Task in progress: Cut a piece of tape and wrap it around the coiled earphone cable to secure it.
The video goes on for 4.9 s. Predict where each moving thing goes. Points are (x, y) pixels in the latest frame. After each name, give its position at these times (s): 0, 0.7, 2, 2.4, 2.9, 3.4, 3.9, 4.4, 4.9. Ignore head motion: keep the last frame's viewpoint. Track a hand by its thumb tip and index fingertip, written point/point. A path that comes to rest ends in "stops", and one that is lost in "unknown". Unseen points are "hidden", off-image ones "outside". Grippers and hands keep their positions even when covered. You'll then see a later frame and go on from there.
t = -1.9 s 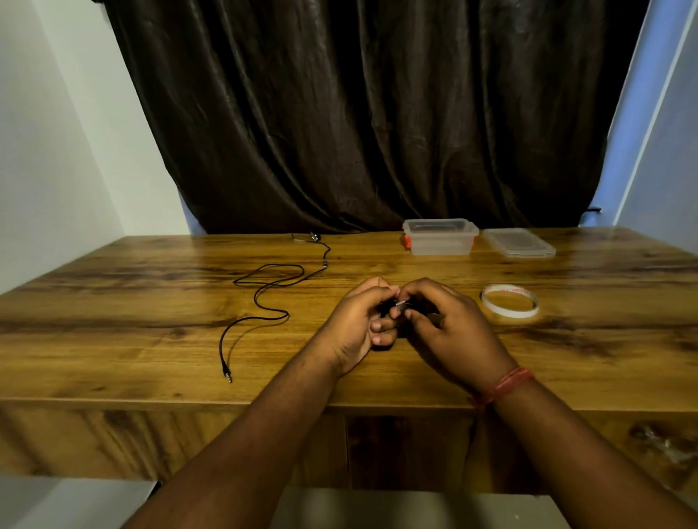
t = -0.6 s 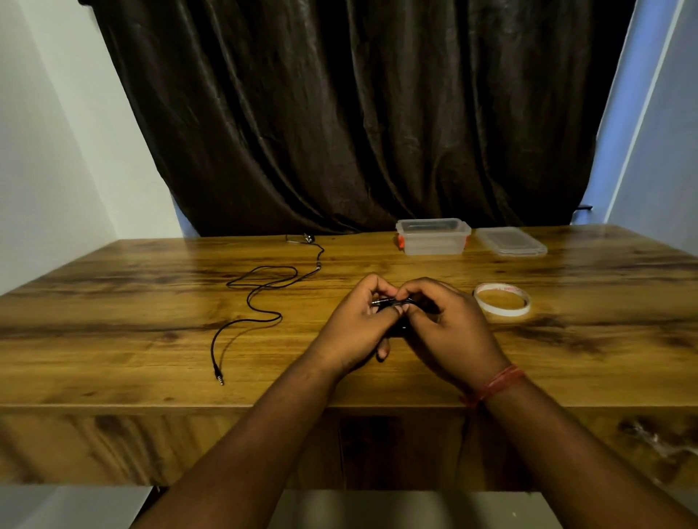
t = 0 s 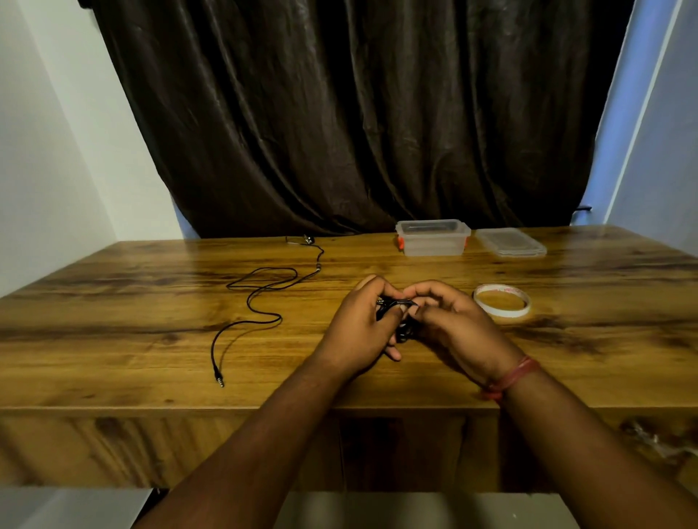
coiled black earphone cable: (398, 316) (417, 330) (412, 324) (399, 324) (396, 322) (397, 315) (406, 306) (411, 321) (414, 318)
left hand: (404, 306)/(401, 304) (418, 320)/(417, 323) (409, 310)/(406, 310) (394, 303)/(396, 305) (395, 300)/(397, 300) (398, 300)/(401, 299) (391, 296)/(394, 295) (406, 306)/(409, 299) (407, 303)/(411, 293)
right hand: (411, 304)/(403, 298) (422, 312)/(412, 300) (419, 296)/(417, 280) (407, 308)/(400, 296) (402, 313)/(396, 292) (410, 303)/(404, 301) (410, 302)/(414, 287) (412, 303)/(408, 292) (416, 301)/(416, 292)

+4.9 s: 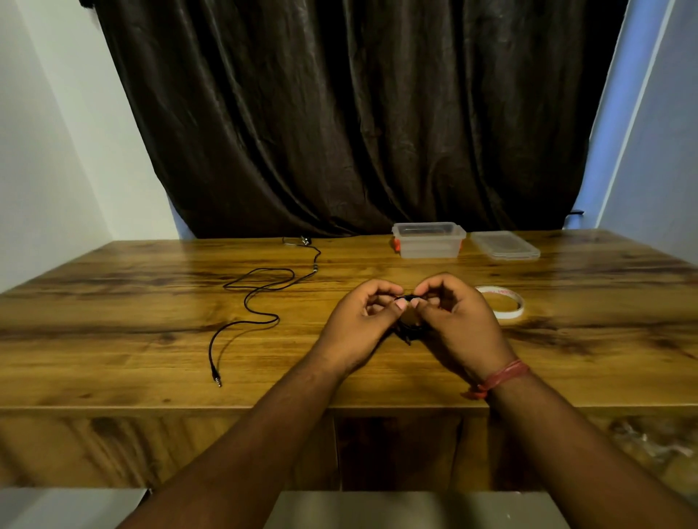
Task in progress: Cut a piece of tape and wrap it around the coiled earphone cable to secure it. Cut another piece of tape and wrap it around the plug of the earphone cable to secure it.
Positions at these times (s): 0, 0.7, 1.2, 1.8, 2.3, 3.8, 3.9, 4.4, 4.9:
coiled black earphone cable: (410, 319) (408, 323) (401, 318) (395, 315) (394, 324) (405, 326) (401, 323) (372, 294) (378, 294)
white tape roll: (497, 302) (497, 302) (497, 302) (497, 302) (497, 302) (497, 302) (497, 302) (486, 297) (437, 288)
left hand: (404, 304)/(407, 294) (400, 306)/(404, 302) (395, 300)/(399, 297) (390, 297)/(392, 297) (396, 304)/(395, 302) (386, 294)/(405, 309) (382, 293)/(400, 308) (352, 275)/(374, 282) (402, 301)/(395, 290)
right hand: (413, 302)/(413, 294) (406, 310)/(405, 299) (409, 308)/(411, 293) (403, 308)/(409, 295) (403, 308)/(404, 299) (410, 303)/(411, 298) (415, 295)/(417, 287) (472, 311)/(480, 297) (436, 307)/(428, 299)

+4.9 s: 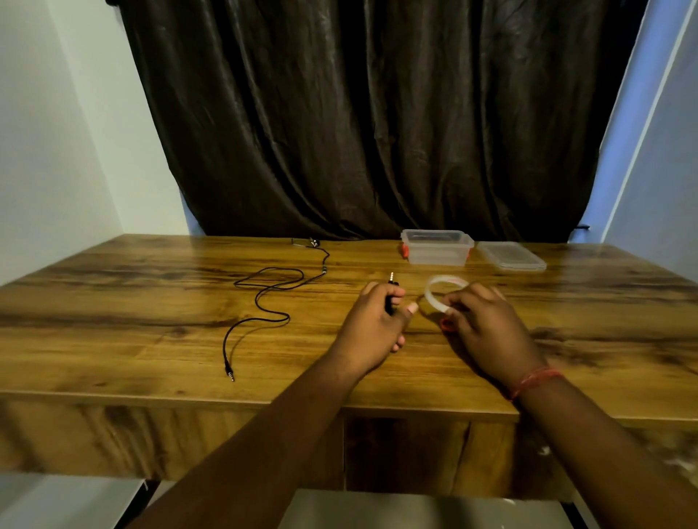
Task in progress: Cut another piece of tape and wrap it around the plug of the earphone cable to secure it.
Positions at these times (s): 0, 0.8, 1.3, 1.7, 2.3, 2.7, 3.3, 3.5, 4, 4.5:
coiled black earphone cable: (389, 298) (410, 294) (410, 293) (412, 294) (395, 297) (385, 282) (389, 280) (383, 283) (377, 282) (369, 279)
white tape roll: (448, 294) (437, 305) (437, 304) (438, 305) (435, 305) (432, 306) (431, 311) (425, 322) (409, 324) (402, 320)
left hand: (414, 306)/(406, 294) (423, 311)/(418, 310) (425, 312)/(419, 311) (422, 314)/(419, 311) (398, 305)/(399, 306) (393, 297)/(395, 300) (381, 291)/(392, 293) (377, 289)/(388, 291) (373, 288)/(383, 289) (367, 287)/(377, 286)
right hand: (446, 313)/(438, 305) (434, 318)/(429, 311) (436, 318)/(430, 309) (435, 320)/(430, 308) (451, 302)/(441, 305) (453, 302)/(446, 310) (450, 303)/(443, 310) (458, 297)/(451, 300) (464, 317)/(456, 313) (448, 319)/(448, 316)

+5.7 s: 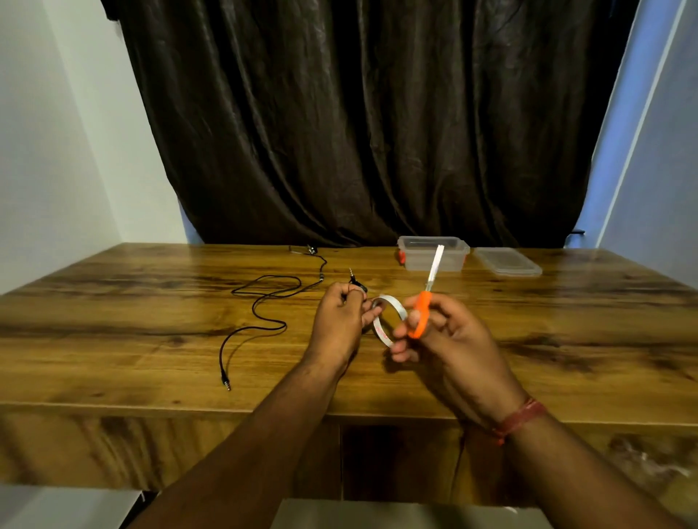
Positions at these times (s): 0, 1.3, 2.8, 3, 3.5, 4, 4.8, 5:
coiled black earphone cable: (357, 286) (349, 291) (347, 283) (348, 286) (350, 286) (355, 287) (363, 300) (367, 302)
white tape roll: (390, 321) (388, 305) (390, 314) (394, 317) (391, 319) (399, 321) (442, 319) (442, 320)
orange-handled scissors: (426, 297) (377, 321) (506, 328) (496, 315) (488, 316) (494, 319) (507, 325) (507, 325)
left hand: (358, 290)/(367, 293) (345, 289)/(351, 291) (348, 288)/(356, 289) (348, 289)/(356, 289) (349, 289)/(357, 289) (353, 288)/(363, 291) (356, 290)/(366, 297) (360, 291)/(369, 300)
right hand: (409, 317)/(403, 303) (376, 326)/(379, 336) (510, 340)/(525, 342) (490, 329)/(504, 328) (486, 322)/(498, 315) (446, 300)/(450, 294) (434, 325)/(425, 316) (431, 325)/(425, 311)

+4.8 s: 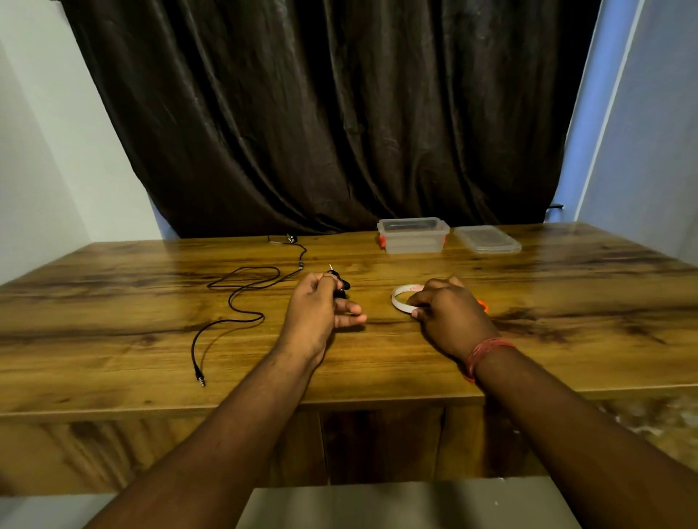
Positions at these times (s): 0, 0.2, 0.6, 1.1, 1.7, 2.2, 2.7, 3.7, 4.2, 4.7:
coiled black earphone cable: (339, 286) (343, 287) (365, 296) (373, 299) (375, 305) stops
white tape roll: (413, 299) (413, 299) (426, 293) stops
left hand: (331, 275)/(342, 282) (335, 276)/(345, 285) (365, 285)/(372, 290) (366, 288)/(373, 293) (372, 297)/(376, 302) (374, 283)/(371, 295) (370, 289)/(377, 293) (369, 284)/(362, 290) (368, 285)/(361, 291) (374, 288)/(366, 293)
right hand: (413, 306)/(404, 298) (410, 306)/(404, 292) (366, 294)/(366, 289) (386, 290)/(388, 289) (385, 295)/(388, 297) (388, 291)/(390, 294) (393, 288)/(397, 290) (385, 295)/(389, 295) (387, 293)/(389, 295) (389, 290)/(390, 291)

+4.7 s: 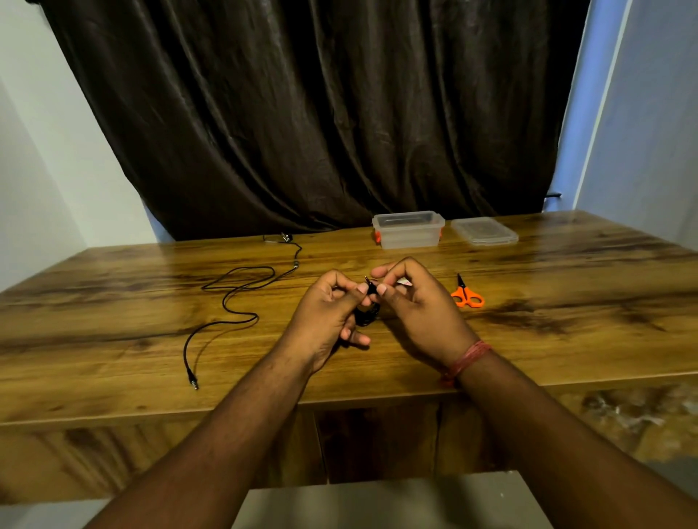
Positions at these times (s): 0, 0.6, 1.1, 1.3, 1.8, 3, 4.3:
left hand: (366, 284)/(358, 289) (357, 283)/(350, 287) (362, 285)/(355, 288) (363, 285)/(356, 287) (370, 291)/(361, 294) (378, 292)/(366, 297) (378, 297)/(370, 304)
right hand: (381, 286)/(382, 287) (400, 271)/(396, 271) (383, 280)/(375, 280) (388, 278)/(382, 280) (386, 280)/(380, 283) (384, 285)/(378, 288) (387, 291)/(380, 292)

